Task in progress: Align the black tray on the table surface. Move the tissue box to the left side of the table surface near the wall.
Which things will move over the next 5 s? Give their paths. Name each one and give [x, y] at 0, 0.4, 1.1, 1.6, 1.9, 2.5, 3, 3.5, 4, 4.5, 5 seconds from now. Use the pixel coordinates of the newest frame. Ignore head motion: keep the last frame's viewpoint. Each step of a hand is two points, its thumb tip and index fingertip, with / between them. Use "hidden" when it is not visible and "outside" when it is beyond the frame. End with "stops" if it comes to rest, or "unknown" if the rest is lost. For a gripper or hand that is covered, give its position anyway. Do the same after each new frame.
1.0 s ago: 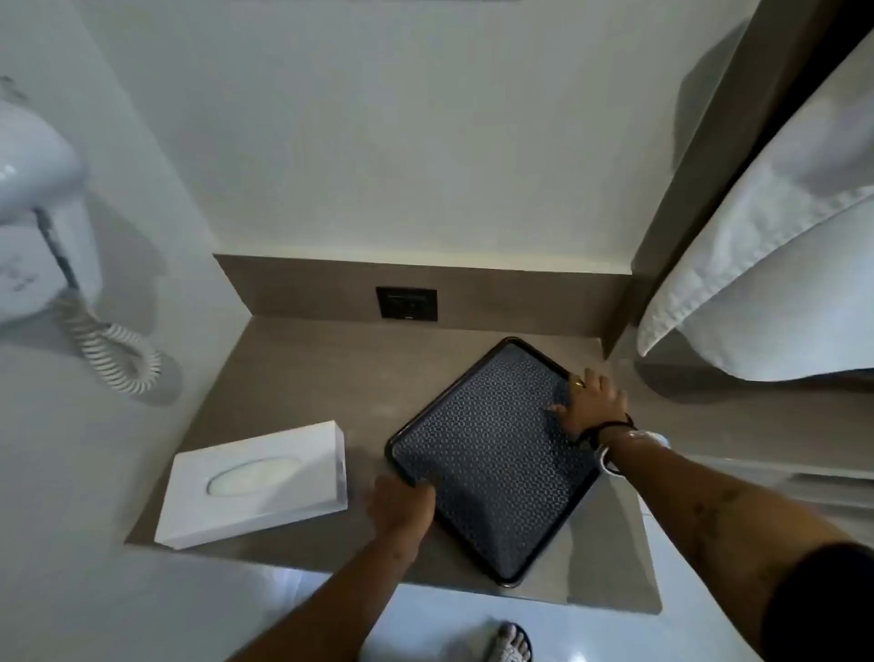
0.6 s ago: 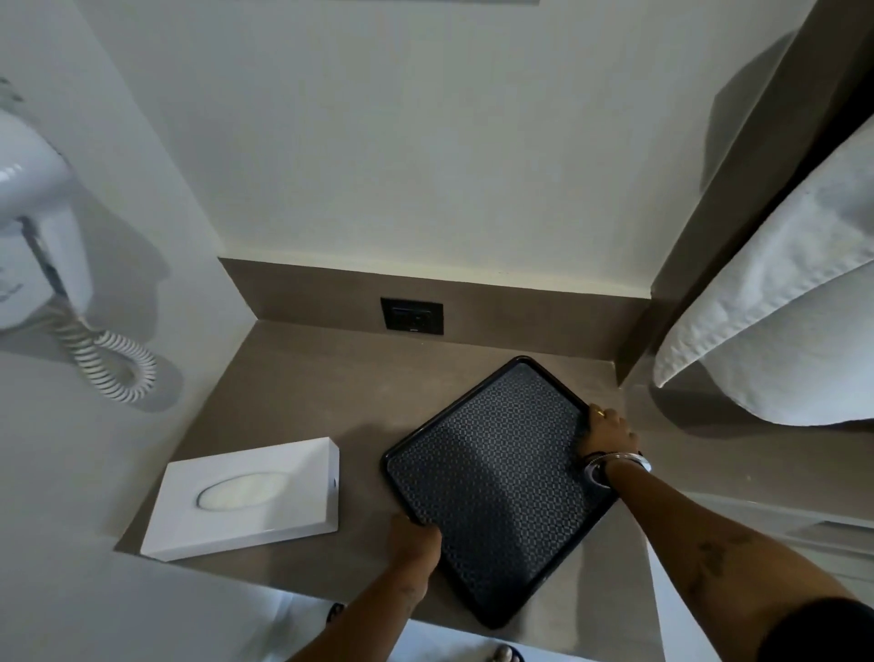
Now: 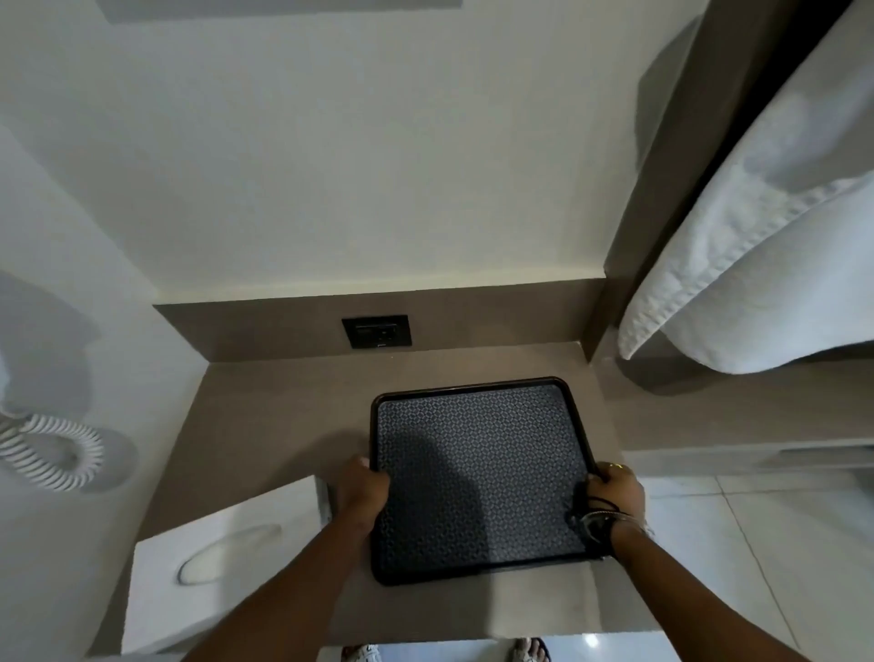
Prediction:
black textured tray: [483, 478] [474, 481] [477, 474] [461, 432] [455, 413] stops
white tissue box: [229, 558] [229, 558] [229, 558] [229, 558] [229, 558] [229, 558] [234, 548] [217, 468] [211, 461] [205, 453] [197, 408]
left hand: [379, 476]/[384, 484] [380, 480]/[379, 486] [459, 602]/[428, 540] [439, 539]/[412, 488] [430, 506]/[406, 466] [358, 521]/[336, 450] [239, 616]/[243, 501] [259, 485]/[194, 438] [257, 460]/[193, 434] [256, 508]/[228, 447] [240, 447]/[216, 403]
right hand: [590, 488]/[582, 487] [582, 482]/[583, 478] [499, 581]/[523, 530] [475, 521]/[499, 483] [468, 493]/[493, 458] [386, 584]/[393, 517] [345, 613]/[360, 534] [346, 615]/[359, 535] [345, 615]/[356, 535] [345, 613]/[359, 538] [345, 607]/[358, 536]

